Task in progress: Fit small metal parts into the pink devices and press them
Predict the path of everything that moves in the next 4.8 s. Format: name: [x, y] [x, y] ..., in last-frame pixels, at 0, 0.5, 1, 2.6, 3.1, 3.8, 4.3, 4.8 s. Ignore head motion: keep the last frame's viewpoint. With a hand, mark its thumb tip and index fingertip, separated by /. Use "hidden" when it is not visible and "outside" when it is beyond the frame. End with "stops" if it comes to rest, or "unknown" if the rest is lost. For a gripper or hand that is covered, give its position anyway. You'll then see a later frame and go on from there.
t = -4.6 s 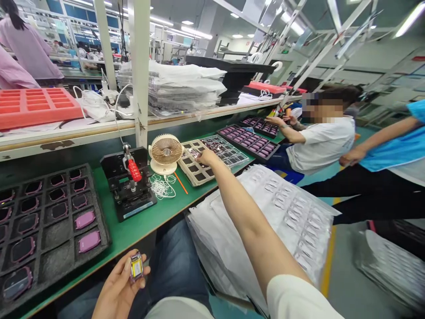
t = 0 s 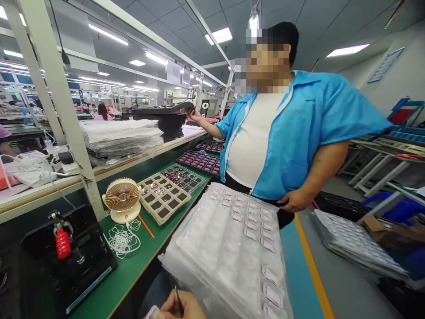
pink watch device: hidden hidden [108, 318] outside outside outside outside [83, 292]
black tweezers: [179, 301] [168, 310] outside hidden hidden outside [111, 291] hidden
pink back cover: hidden hidden [117, 312] outside outside outside outside [83, 290]

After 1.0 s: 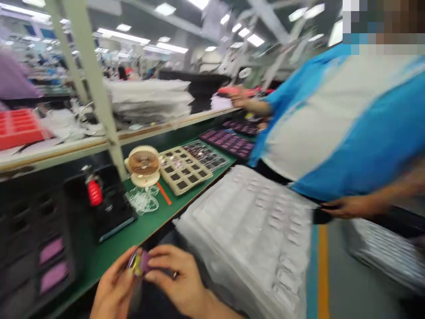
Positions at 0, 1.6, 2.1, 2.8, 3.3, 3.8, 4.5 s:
pink watch device: [135, 261] [133, 268] [123, 272] [105, 277] [107, 267] [114, 235] [98, 265]
black tweezers: [175, 275] hidden hidden [140, 264] [137, 242] hidden hidden
red press lever handle: [94, 192] [94, 192] [94, 192] [94, 192] [94, 192] [96, 195] [74, 150]
pink back cover: [144, 261] [137, 268] [125, 270] [105, 275] [106, 265] [113, 234] [97, 264]
right hand: [148, 283]/[148, 266] [138, 277]/[141, 273] unknown

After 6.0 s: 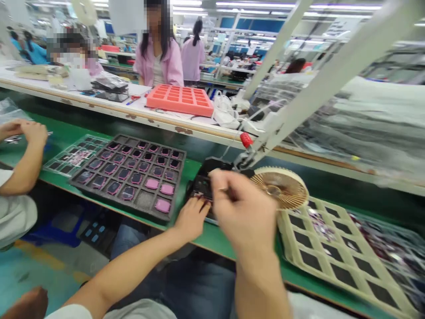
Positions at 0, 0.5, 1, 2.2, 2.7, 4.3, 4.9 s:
pink watch device: [128, 192] [128, 192] [123, 193] [181, 241] [182, 242] hidden [195, 258]
black tweezers: hidden hidden [284, 251] [211, 282] [211, 284] hidden [275, 248]
red press lever handle: [246, 140] [266, 144] [241, 187] stops
right hand: [212, 176]/[207, 174] [249, 148]/[259, 128] [257, 216]/[249, 212] [191, 263]/[190, 249] [192, 262]/[191, 252] unknown

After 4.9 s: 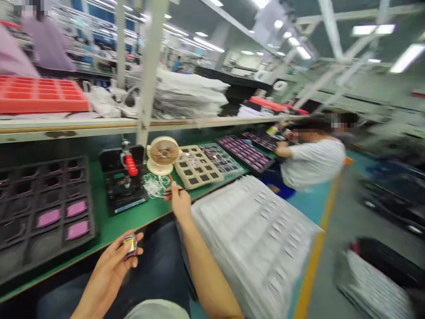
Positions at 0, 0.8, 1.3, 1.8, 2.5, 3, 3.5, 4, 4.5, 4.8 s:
pink watch device: [131, 245] [122, 257] [135, 237] [129, 242] [102, 232] [105, 238] [127, 251] [153, 253] [165, 260] [145, 255]
black tweezers: [175, 190] [194, 169] [202, 160] [186, 178] [137, 234] [131, 238] [149, 262] [289, 236] [220, 237] [169, 238]
pink back cover: hidden hidden hidden hidden hidden hidden hidden [282, 237] [184, 242] [150, 245]
left hand: [132, 240]/[135, 230] [119, 254]/[121, 243] [132, 233]/[136, 225] [125, 238]/[130, 231] [95, 238]/[92, 228] [102, 246]/[93, 240] [120, 247]/[119, 239] [153, 249]/[150, 237] [163, 256]/[167, 247] [144, 254]/[149, 242]
right hand: [167, 185]/[166, 190] [194, 158]/[197, 156] [197, 162]/[200, 161] unknown

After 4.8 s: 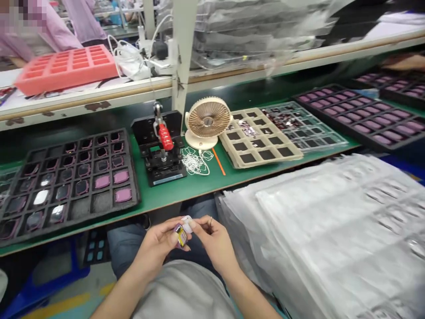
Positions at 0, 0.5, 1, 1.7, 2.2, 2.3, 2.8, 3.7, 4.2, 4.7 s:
pink watch device: [181, 235] [174, 231] [171, 226] [170, 223] [170, 223] [170, 221] [170, 224] [170, 194] [173, 185] [166, 192]
black tweezers: [211, 222] [218, 225] [200, 244] [196, 248] [189, 256] [188, 256] [189, 244] [185, 187] [186, 151] [165, 175]
red press lever handle: [165, 136] [165, 136] [165, 136] [165, 136] [165, 136] [165, 136] [165, 136] [165, 136] [170, 127] [149, 85]
pink back cover: [187, 224] [187, 225] [172, 226] [171, 223] [170, 222] [171, 221] [170, 223] [170, 193] [173, 185] [166, 192]
left hand: [180, 235]/[186, 222] [172, 238]/[176, 221] [173, 237]/[171, 214] [173, 234]/[169, 212] [172, 233]/[169, 212] [171, 230]/[169, 210] [167, 222]/[167, 213] [162, 199]/[172, 189] [167, 187]/[176, 181] [161, 199]/[166, 187]
right hand: [192, 220]/[195, 227] [188, 234]/[189, 228] [177, 236]/[174, 227] [179, 232]/[170, 225] [182, 235]/[169, 227] [181, 233]/[168, 224] [174, 228]/[171, 227] [173, 181]/[180, 199] [168, 126]/[158, 106] [170, 171]/[162, 166]

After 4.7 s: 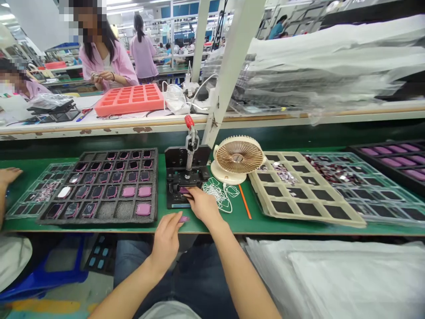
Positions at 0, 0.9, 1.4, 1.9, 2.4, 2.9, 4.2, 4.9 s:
pink watch device: [185, 191] [154, 208] [123, 207] stops
pink watch device: [112, 191] [112, 191] [112, 191] [112, 191] [112, 191] [112, 190] [155, 233] [155, 235]
black tweezers: [189, 203] [161, 218] [159, 196] [180, 171] [207, 189] [234, 207] [191, 240] [184, 257]
red press lever handle: [189, 121] [189, 121] [189, 121] [189, 121] [202, 129] [197, 168] stops
pink back cover: [185, 190] [154, 207] [123, 207] stops
right hand: [190, 197]/[183, 190] [156, 211]/[152, 201] [149, 194]/[144, 192] [169, 164]/[166, 162] [184, 141]/[195, 118] [220, 188]/[214, 193] [177, 236]/[174, 232] [168, 247]/[160, 239]

